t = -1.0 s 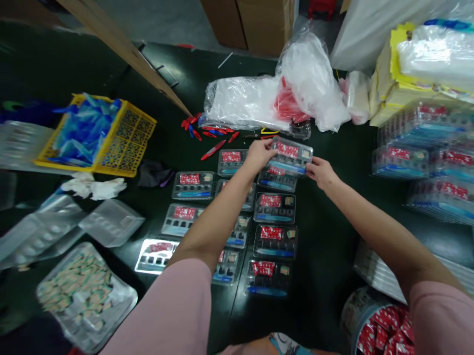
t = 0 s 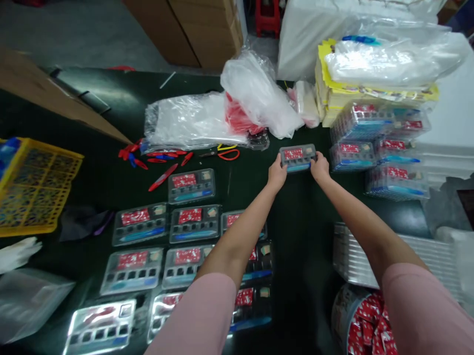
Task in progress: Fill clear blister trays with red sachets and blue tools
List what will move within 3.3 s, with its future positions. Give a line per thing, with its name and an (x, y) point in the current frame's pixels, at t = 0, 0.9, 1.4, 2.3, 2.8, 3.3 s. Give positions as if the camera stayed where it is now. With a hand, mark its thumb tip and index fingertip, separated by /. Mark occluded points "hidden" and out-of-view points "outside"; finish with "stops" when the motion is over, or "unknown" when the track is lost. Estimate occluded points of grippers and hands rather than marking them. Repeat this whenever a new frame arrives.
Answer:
filled clear blister tray: (298, 157) (307, 140) (312, 142) stops
flat pack of clear plastic bags: (191, 120) (191, 120) (191, 120) (190, 121) (188, 111) (185, 108)
puffy white plastic bag: (259, 94) (259, 94) (257, 92) (260, 89) (260, 81) (256, 79)
left hand: (286, 166)/(280, 153) (286, 151)/(286, 140) (277, 143)/(280, 129) (235, 141)/(224, 125) (229, 132)/(221, 114) (226, 131)/(217, 113)
right hand: (312, 161)/(315, 152) (308, 146)/(316, 136) (290, 138)/(281, 124) (258, 136)/(270, 128) (261, 127)/(268, 122) (254, 121)/(265, 110)

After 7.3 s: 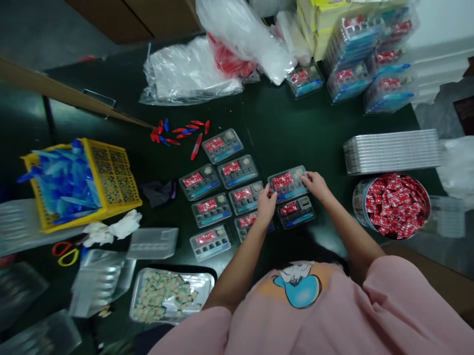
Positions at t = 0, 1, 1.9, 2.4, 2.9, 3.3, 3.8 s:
right hand: (302, 177)/(301, 176) (305, 95)/(310, 88) (311, 79)/(311, 72) (294, 93)/(293, 77) (293, 95)/(291, 77) (295, 95)/(298, 76) (308, 178)/(308, 176)

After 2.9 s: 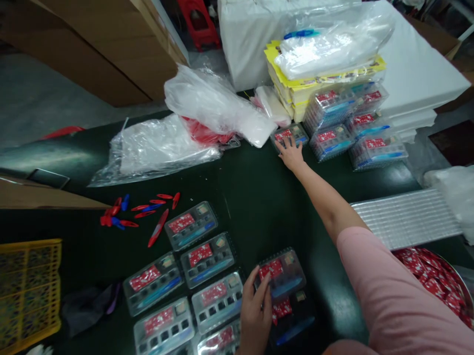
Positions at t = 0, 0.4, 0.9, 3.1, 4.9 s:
filled clear blister tray: (280, 274) (280, 274) (283, 272) outside (213, 269)
left hand: (266, 291)/(270, 275) (259, 297)/(257, 279) (273, 298)/(261, 279) unknown
right hand: (279, 157)/(275, 142) (280, 161)/(282, 143) (305, 258)/(305, 251) outside/(260, 334) unknown

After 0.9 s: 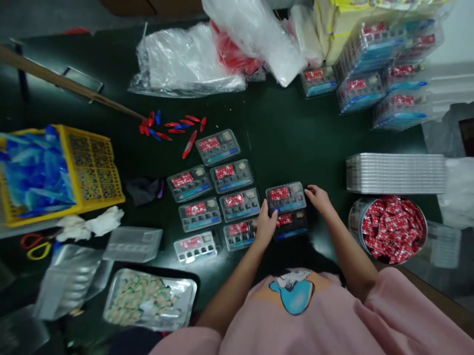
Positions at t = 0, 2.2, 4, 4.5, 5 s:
filled clear blister tray: (286, 197) (249, 244) (233, 181) (207, 146) (207, 142)
right hand: (305, 191)/(305, 188) (261, 241)/(263, 230) unknown

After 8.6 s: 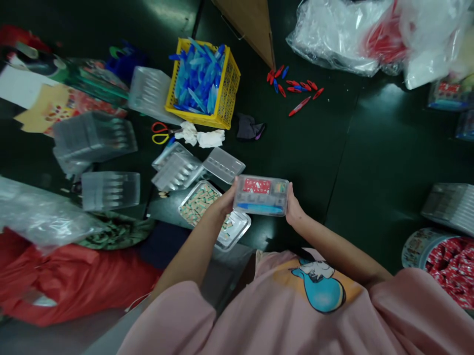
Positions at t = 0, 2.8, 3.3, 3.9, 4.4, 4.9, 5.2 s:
filled clear blister tray: (450, 94) (450, 94) (455, 86) (429, 91) (464, 86) outside outside
filled clear blister tray: (261, 195) hidden (413, 164) stops

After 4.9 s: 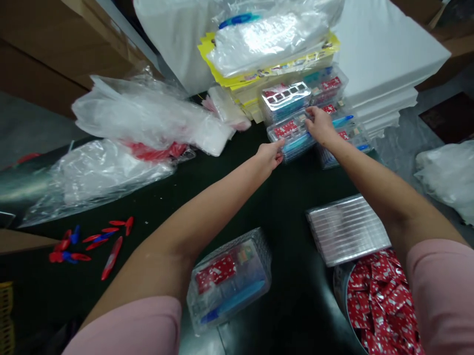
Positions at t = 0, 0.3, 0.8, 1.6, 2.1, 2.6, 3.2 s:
filled clear blister tray: (228, 284) (228, 284) (228, 284) (240, 272) (236, 211) (238, 134) (237, 117)
left hand: (285, 138)/(281, 141) (286, 137)/(283, 138) (210, 162)/(217, 160) (239, 297)/(243, 291) (231, 231)/(248, 222) (228, 161)/(245, 157) (233, 154)/(252, 158)
right hand: (303, 117)/(303, 110) (299, 119)/(297, 118) (287, 155)/(287, 138) (236, 321)/(211, 306) (236, 232)/(217, 226) (242, 150)/(220, 133) (242, 133)/(227, 113)

